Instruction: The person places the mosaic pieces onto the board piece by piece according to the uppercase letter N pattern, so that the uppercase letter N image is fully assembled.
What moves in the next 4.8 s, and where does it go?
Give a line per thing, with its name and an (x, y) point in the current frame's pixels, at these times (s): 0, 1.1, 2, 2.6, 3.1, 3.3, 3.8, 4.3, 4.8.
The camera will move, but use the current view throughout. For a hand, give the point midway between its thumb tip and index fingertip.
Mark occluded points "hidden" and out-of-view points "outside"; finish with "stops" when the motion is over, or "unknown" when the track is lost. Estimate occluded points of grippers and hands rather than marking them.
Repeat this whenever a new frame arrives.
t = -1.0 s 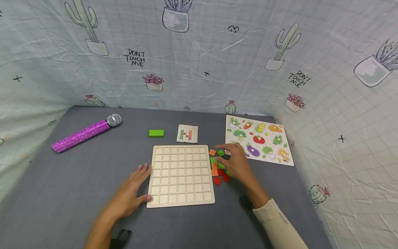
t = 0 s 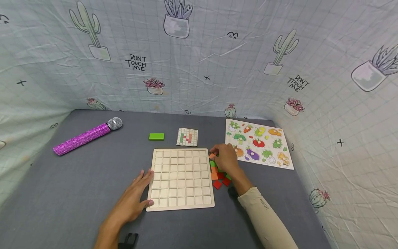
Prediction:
orange square mosaic tile: (212, 156) (199, 161) (190, 167) stops
right hand: (209, 155) (198, 159) (190, 166) (189, 168) (196, 165) (202, 164) (212, 167) (212, 172) (212, 171)

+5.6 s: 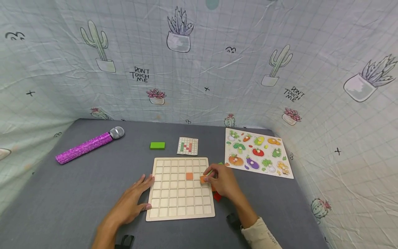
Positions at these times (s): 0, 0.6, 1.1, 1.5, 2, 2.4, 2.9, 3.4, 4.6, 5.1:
orange square mosaic tile: (203, 180) (194, 183) (190, 183) stops
orange square mosaic tile: (213, 189) (213, 189) (213, 189) (213, 189) (213, 189) (213, 189) (213, 189) (214, 188) (206, 187) (193, 191)
right hand: (202, 178) (194, 181) (190, 183) (189, 183) (190, 183) (200, 177) (210, 182) (212, 187) (206, 186) (195, 189)

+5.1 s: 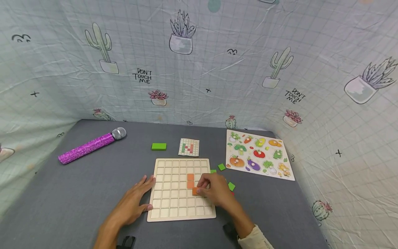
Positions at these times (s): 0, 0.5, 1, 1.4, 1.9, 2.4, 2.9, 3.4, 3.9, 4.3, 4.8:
red square mosaic tile: (218, 198) (218, 198) (218, 198) (218, 198) (218, 198) (218, 198) (218, 198) (218, 200) (213, 196) (204, 194) (195, 198)
right hand: (196, 190) (192, 190) (192, 193) (195, 190) (209, 191) (216, 197) (216, 199) (218, 198) (212, 195) (205, 193) (195, 197)

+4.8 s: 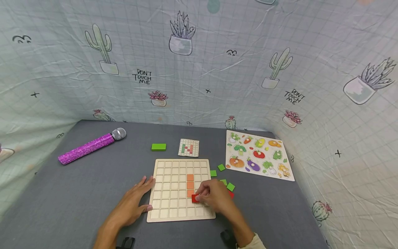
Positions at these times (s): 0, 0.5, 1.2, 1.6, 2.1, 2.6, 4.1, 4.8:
red square mosaic tile: (224, 189) (224, 189) (224, 189) (224, 189) (224, 189) (223, 189) (195, 191) (184, 193)
right hand: (195, 198) (192, 201) (196, 196) (210, 189) (222, 190) (221, 192) (196, 190) (184, 192)

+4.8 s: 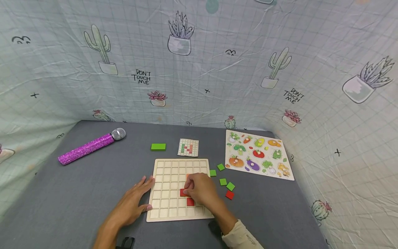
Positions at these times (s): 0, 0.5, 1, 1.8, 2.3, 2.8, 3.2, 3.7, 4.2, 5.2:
red square mosaic tile: (229, 195) (229, 195) hidden hidden (228, 195) (228, 196) (224, 196) (210, 192) (197, 187) (177, 186)
right hand: (184, 192) (183, 194) (199, 192) (224, 190) (225, 194) (225, 197) (221, 197) (210, 191) (197, 186) (178, 185)

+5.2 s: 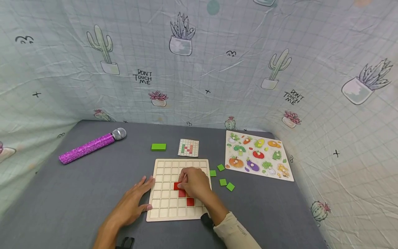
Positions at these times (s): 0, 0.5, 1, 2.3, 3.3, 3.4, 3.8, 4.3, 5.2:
green square mosaic tile: (213, 174) (213, 174) (213, 174) (213, 174) (213, 174) (213, 174) (213, 174) (204, 174) (179, 174)
right hand: (178, 185) (175, 185) (175, 185) (209, 174) (210, 174) (211, 175) (211, 173) (202, 172) (180, 173)

